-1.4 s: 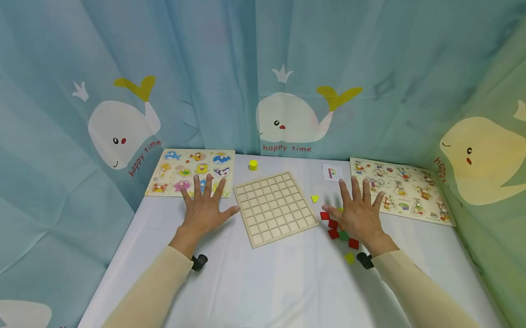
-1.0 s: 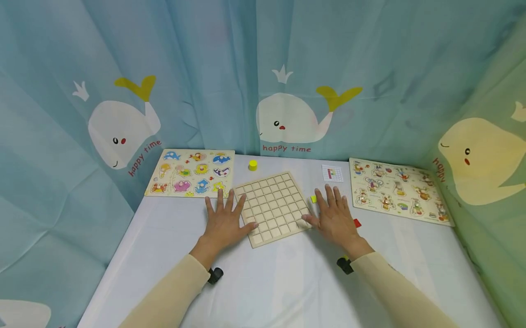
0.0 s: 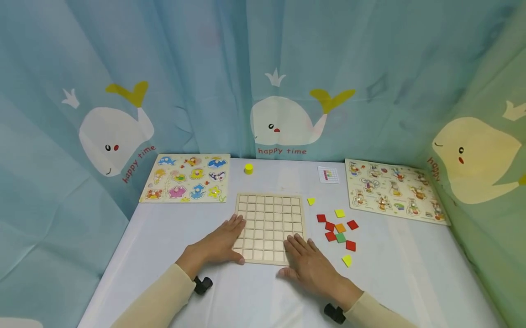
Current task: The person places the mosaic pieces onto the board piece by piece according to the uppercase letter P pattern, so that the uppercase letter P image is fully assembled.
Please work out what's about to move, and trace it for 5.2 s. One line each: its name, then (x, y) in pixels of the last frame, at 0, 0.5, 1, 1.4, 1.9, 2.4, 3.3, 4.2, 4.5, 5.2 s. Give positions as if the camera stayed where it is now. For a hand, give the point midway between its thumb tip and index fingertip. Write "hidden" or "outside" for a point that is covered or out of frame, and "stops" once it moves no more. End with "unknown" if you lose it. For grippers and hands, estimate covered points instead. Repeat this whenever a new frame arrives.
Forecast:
yellow mosaic tile: (311, 201) (311, 201) (311, 201) (311, 201) (311, 201) (309, 203) (309, 201) (309, 204) (312, 201) (293, 190)
right hand: (292, 256) (292, 259) (295, 255) (315, 225) (324, 199) (318, 202) (319, 202) (319, 206) (321, 201) (304, 191)

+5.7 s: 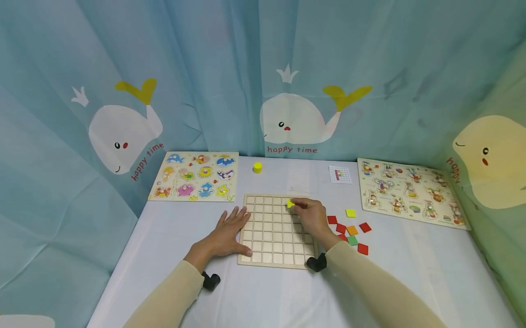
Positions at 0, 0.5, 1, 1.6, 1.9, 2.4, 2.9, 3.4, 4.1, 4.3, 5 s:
right hand: (301, 204) (297, 207) (296, 210) (296, 209) (300, 206) (316, 199) (354, 198) (369, 213) (364, 228) stops

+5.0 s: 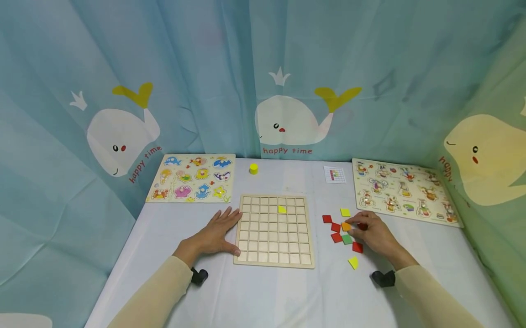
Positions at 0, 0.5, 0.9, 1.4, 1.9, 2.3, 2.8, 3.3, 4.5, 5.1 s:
orange square tile: (347, 226) (347, 210) (335, 200) (304, 195) (284, 197) (280, 196) (278, 201) stops
right hand: (357, 228) (359, 210) (347, 200) (316, 194) (297, 196) (293, 197) (290, 201) (289, 204) (293, 201) (316, 198)

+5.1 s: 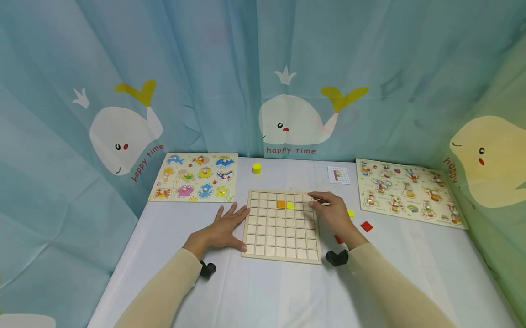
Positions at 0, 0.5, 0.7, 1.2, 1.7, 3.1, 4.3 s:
red square tile: (367, 226) (367, 226) (367, 226) (367, 225) (365, 226) (354, 208) (287, 193)
right hand: (320, 198) (363, 207) (376, 214) (378, 224) (377, 227) (365, 208) (299, 194)

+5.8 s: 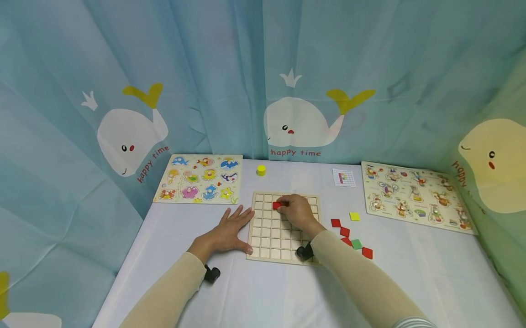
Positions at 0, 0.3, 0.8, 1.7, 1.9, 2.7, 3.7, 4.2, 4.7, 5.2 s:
red square tile: (367, 252) (367, 252) (367, 252) (367, 252) (367, 252) (367, 252) (367, 244) (367, 236) stops
right hand: (287, 205) (287, 206) (291, 201) (309, 194) (326, 196) (373, 230) (375, 247) (376, 238) (379, 237) (380, 237)

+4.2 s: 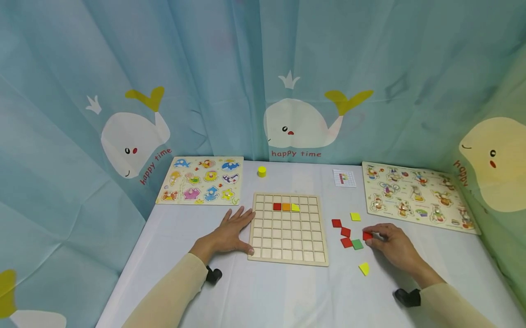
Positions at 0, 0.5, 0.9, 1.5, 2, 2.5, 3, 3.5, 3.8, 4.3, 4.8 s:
red square tile: (367, 236) (368, 236) (367, 236) (370, 231) (367, 227) (352, 217) (331, 205) (305, 202) (295, 203) (281, 209) (277, 214)
right hand: (377, 238) (380, 237) (381, 237) (382, 232) (380, 229) (364, 218) (343, 206) (317, 203) (307, 205) (293, 209) (289, 214)

